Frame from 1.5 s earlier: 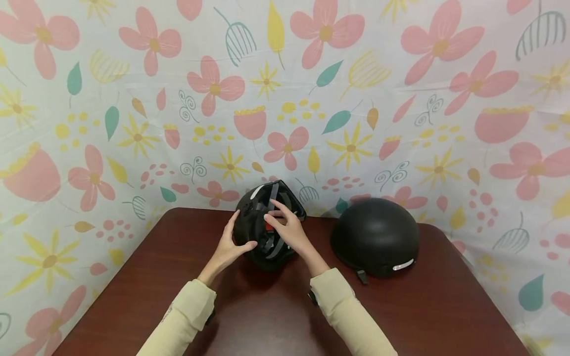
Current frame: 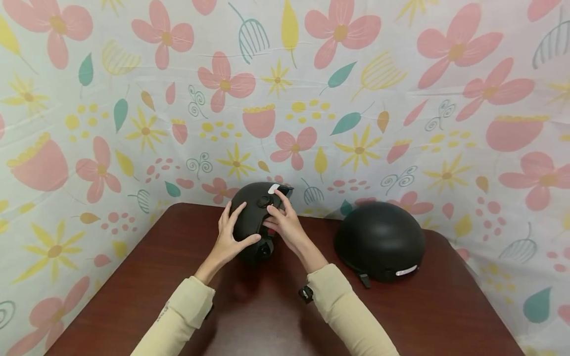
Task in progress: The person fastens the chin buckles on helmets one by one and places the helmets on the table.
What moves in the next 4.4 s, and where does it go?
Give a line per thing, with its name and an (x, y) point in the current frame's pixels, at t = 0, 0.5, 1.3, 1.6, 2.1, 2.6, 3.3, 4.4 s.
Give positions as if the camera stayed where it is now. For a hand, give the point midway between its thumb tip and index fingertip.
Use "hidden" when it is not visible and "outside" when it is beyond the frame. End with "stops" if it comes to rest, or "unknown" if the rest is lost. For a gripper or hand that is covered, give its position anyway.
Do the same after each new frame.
black helmet with red buckle: (258, 222) (259, 224) (272, 227) (271, 228) (271, 228) (272, 230) (281, 234) (286, 243)
left hand: (261, 218) (255, 215) (258, 217) (257, 217) (257, 218) (258, 223) (265, 226) (271, 233)
right hand: (281, 198) (290, 200) (311, 206) (310, 207) (313, 209) (309, 209) (309, 212) (313, 222)

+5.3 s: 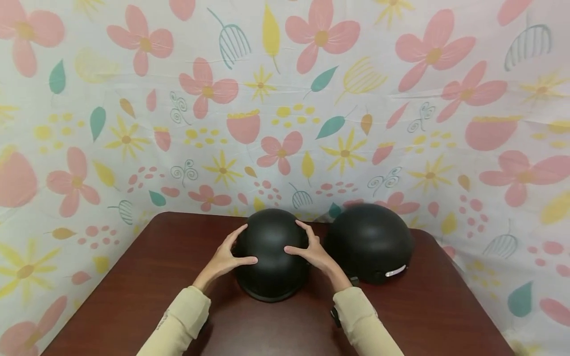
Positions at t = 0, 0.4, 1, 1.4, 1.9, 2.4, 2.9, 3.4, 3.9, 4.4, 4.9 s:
black helmet with red buckle: (273, 254) (262, 249) (253, 247) stops
left hand: (261, 242) (245, 238) (241, 232) (259, 224) (293, 227) (324, 235) (340, 241) (346, 244) stops
right hand: (301, 233) (288, 230) (283, 226) (297, 221) unknown

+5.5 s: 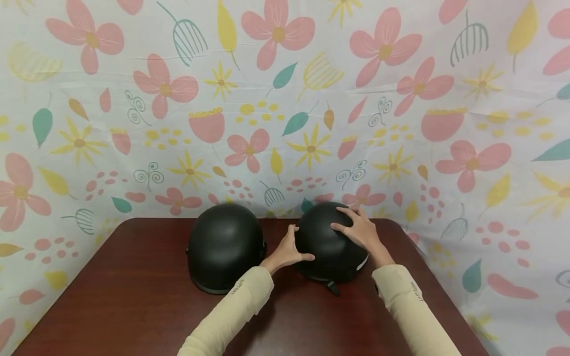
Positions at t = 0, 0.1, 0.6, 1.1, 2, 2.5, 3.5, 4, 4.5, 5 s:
black helmet with black buckle: (331, 241) (331, 242) (329, 247) (328, 246) (322, 246) (321, 247) (318, 248) (314, 244) (310, 239) (309, 236)
left hand: (316, 239) (316, 241) (314, 238) (314, 238) (305, 239) (304, 240) (302, 238) (302, 231) (301, 224) (304, 219)

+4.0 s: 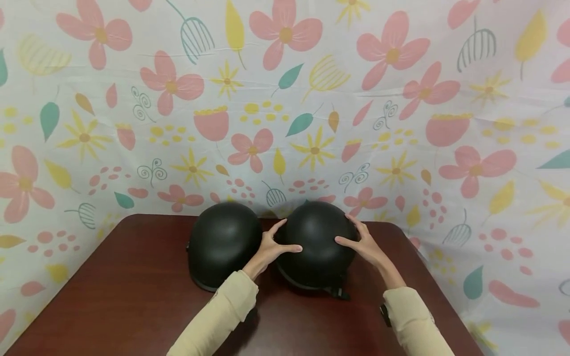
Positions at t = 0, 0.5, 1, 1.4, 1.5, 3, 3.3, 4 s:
black helmet with black buckle: (315, 245) (312, 240) (310, 237) (305, 233) (305, 233) (309, 231) (310, 232) (313, 233)
left hand: (303, 232) (302, 225) (306, 220) (306, 218) (306, 218) (299, 220) (299, 222) (302, 225)
right hand: (352, 226) (351, 224) (352, 226) (349, 229) (350, 229) (340, 219) (345, 222) (350, 224)

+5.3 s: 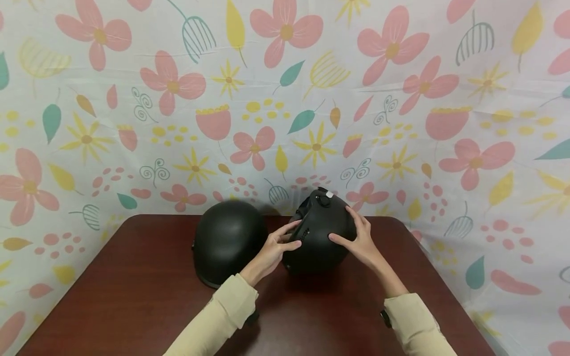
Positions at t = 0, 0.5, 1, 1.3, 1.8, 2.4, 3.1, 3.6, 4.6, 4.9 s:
black helmet with black buckle: (318, 232) (318, 232) (317, 230) (318, 232) (320, 232) (323, 231) (319, 229) (319, 227) (329, 231) (335, 232)
left hand: (310, 232) (310, 232) (316, 232) (321, 236) (323, 240) (321, 251) (323, 259) stops
right hand: (349, 220) (344, 218) (342, 212) (340, 207) (339, 204) (349, 205) (358, 212) (361, 218) (373, 221) (371, 217)

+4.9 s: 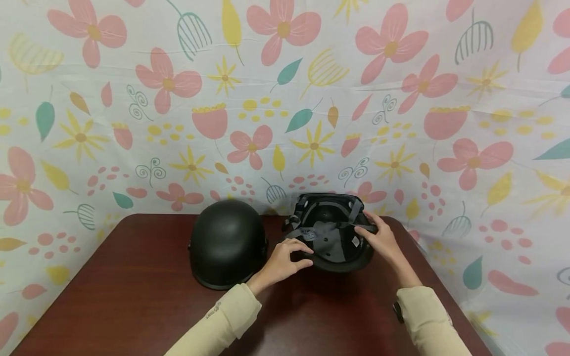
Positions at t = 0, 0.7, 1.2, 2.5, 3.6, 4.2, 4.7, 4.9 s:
left hand: (323, 258) (300, 231) (294, 225) (299, 227) (290, 220) stops
right hand: (369, 217) (323, 222) (302, 238) (306, 238) (318, 229) (321, 229) (316, 230) (315, 231)

